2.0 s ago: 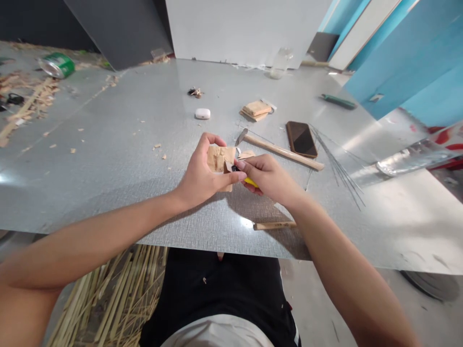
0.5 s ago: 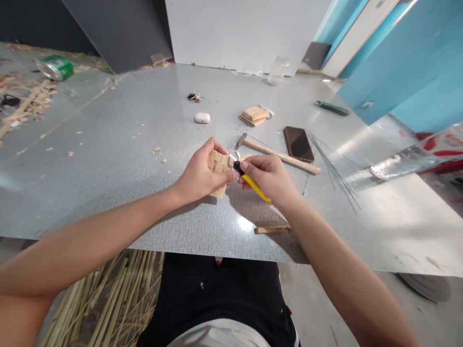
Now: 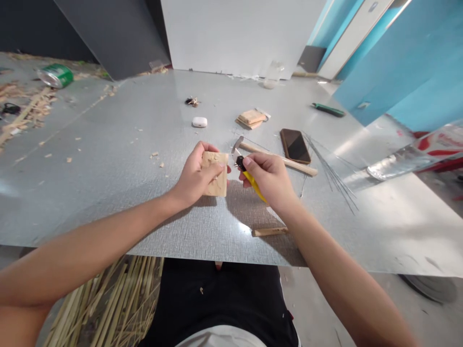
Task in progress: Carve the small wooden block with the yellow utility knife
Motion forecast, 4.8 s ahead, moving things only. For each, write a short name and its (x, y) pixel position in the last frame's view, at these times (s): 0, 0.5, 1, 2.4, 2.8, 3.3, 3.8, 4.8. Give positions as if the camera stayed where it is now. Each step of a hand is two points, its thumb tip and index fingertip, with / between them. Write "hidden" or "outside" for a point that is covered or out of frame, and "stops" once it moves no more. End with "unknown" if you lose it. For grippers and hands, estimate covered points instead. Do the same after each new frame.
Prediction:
small wooden block: (215, 173) (212, 178) (216, 176) (218, 183) (218, 184) (219, 184) (219, 185) (214, 163)
yellow utility knife: (252, 181) (275, 184) (290, 185) (278, 171) stops
slim wooden-handled carving tool: (273, 231) (273, 231) (273, 231) hidden (251, 169) (254, 169) (257, 170) (247, 179)
left hand: (228, 165)/(215, 154) (225, 157)/(215, 158) (225, 174)/(211, 157) (224, 174)/(226, 175) (224, 176)/(226, 177) (225, 176)/(227, 178) (223, 177)/(227, 179) (216, 151)/(214, 148)
right hand: (239, 158)/(242, 172) (263, 181)/(267, 191) (270, 188)/(264, 175) unknown

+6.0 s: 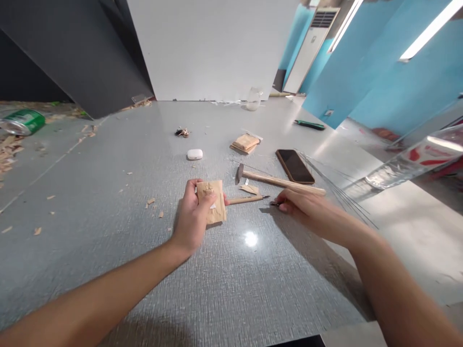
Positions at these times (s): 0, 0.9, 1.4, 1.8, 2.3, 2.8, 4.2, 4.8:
small wooden block: (211, 201) (213, 204) (213, 204) (219, 204) (224, 209) stops
yellow utility knife: (293, 202) (302, 233) (251, 197) (252, 208) (256, 221) (258, 229) (252, 224) (253, 224)
left hand: (217, 189)/(205, 186) (220, 190)/(211, 188) (222, 195)/(211, 187) (240, 210)/(221, 192) (247, 226)/(228, 196) (246, 229)/(232, 196) (247, 218)/(226, 196) (246, 227)/(226, 198)
right hand: (281, 203)/(281, 208) (299, 234)/(292, 234) (248, 200)/(240, 190) (242, 209)/(246, 218) (234, 228)/(245, 235) (239, 221)/(244, 233) (237, 216)/(242, 234) (239, 222)/(247, 238)

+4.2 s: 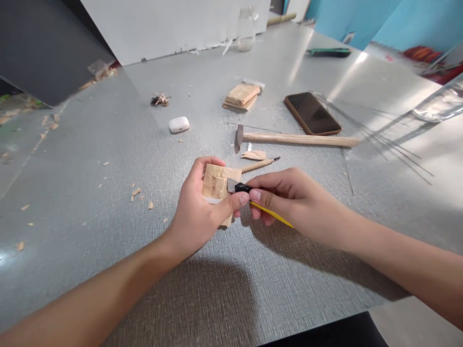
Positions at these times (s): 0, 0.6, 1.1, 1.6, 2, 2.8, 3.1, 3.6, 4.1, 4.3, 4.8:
yellow utility knife: (263, 205) (264, 203) (265, 199) (267, 195) (267, 207) (267, 211) (258, 207) (279, 188) (265, 210) (267, 210) (260, 199)
left hand: (255, 196)/(224, 171) (255, 206)/(223, 174) (256, 205)/(226, 175) (257, 204)/(229, 176) (253, 206)/(226, 174) (266, 202)/(222, 170) (259, 199)/(220, 170) (256, 197)/(216, 172) (258, 207)/(219, 172) (261, 209)/(223, 174) (257, 193)/(218, 178)
right hand: (241, 195)/(250, 216) (246, 201)/(259, 220) (248, 198)/(253, 218) (251, 196)/(255, 214) (246, 198)/(258, 216) (240, 203)/(250, 220) (243, 199)/(245, 219) (250, 167)/(265, 184) (241, 204)/(264, 220) (243, 202)/(261, 216) (243, 186)/(252, 209)

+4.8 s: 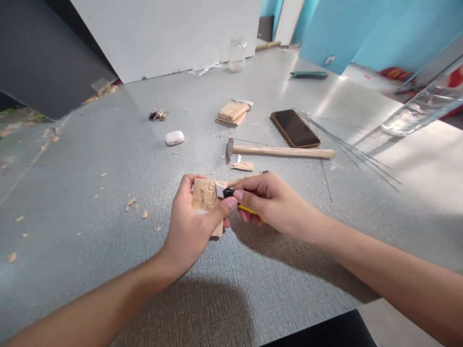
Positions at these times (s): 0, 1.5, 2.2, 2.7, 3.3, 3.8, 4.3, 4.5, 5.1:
small wooden block: (208, 203) (215, 205) (214, 204) (209, 202) (207, 196) (212, 197) (218, 205) (218, 206) (211, 203)
yellow utility knife: (246, 206) (250, 216) (248, 214) (250, 213) (240, 200) (250, 209) (259, 217) (259, 218) (243, 205)
left hand: (243, 201)/(209, 187) (248, 207)/(224, 192) (247, 204)/(220, 197) (244, 205)/(212, 191) (240, 185)/(211, 186) (245, 205)/(216, 185) (254, 221)/(227, 192) (254, 223)/(228, 192) (249, 203)/(218, 193)
right hand: (231, 195)/(239, 216) (227, 205)/(240, 225) (225, 199)/(238, 224) (226, 199)/(245, 220) (225, 183)/(234, 208) (222, 193)/(244, 216) (225, 210)/(255, 227) (225, 211)/(257, 229) (223, 189)/(243, 216)

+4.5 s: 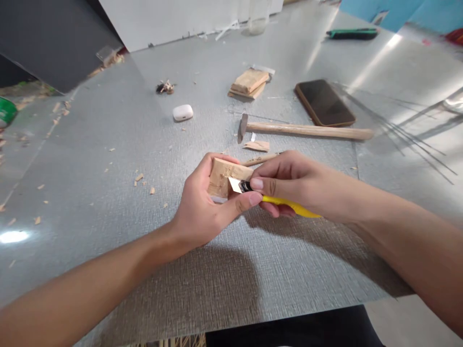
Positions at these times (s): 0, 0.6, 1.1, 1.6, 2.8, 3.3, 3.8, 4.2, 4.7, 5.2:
small wooden block: (228, 185) (220, 182) (225, 184) (219, 178) (217, 179) (216, 178) (223, 178) (221, 178) (215, 181) (222, 180)
yellow utility knife: (276, 200) (257, 186) (268, 197) (252, 178) (260, 188) (257, 187) (265, 193) (252, 186) (262, 187) (268, 195)
left hand: (268, 205)/(239, 171) (264, 183)/(228, 172) (267, 198)/(234, 171) (259, 170)/(224, 171) (258, 172)/(224, 167) (256, 170)/(223, 170) (263, 184)/(230, 172) (253, 170)/(227, 168) (248, 168)/(223, 168) (258, 180)/(229, 175)
right hand: (236, 190)/(271, 212) (234, 168)/(255, 198) (232, 183)/(262, 206) (231, 159)/(253, 191) (233, 167)/(248, 195) (233, 163)/(250, 193) (232, 173)/(254, 199) (240, 168)/(243, 198) (231, 169)/(245, 192) (230, 175)/(250, 198)

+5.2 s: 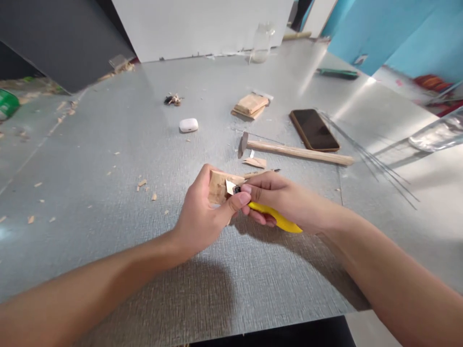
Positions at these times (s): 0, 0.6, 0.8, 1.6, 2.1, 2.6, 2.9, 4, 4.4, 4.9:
small wooden block: (224, 193) (219, 193) (217, 189) (223, 194) (222, 194) (220, 192) (220, 197) (223, 196) (234, 210) (222, 193)
yellow utility knife: (264, 209) (248, 202) (245, 194) (252, 207) (247, 204) (255, 201) (280, 187) (259, 206) (309, 157) (264, 179)
left hand: (256, 196)/(230, 188) (255, 193)/(224, 191) (250, 186)/(221, 186) (258, 197)/(225, 192) (253, 190)/(227, 189) (247, 183)/(223, 185) (229, 173)/(222, 185) (233, 180)/(232, 188) (243, 204)/(240, 209) (229, 179)/(229, 179)
right hand: (231, 189)/(248, 211) (234, 185)/(240, 211) (232, 178)/(243, 205) (235, 187)/(245, 214) (237, 191)/(241, 214) (233, 179)/(244, 203) (259, 154)/(261, 180) (234, 185)/(250, 211) (285, 131)/(289, 159) (252, 164)/(259, 187)

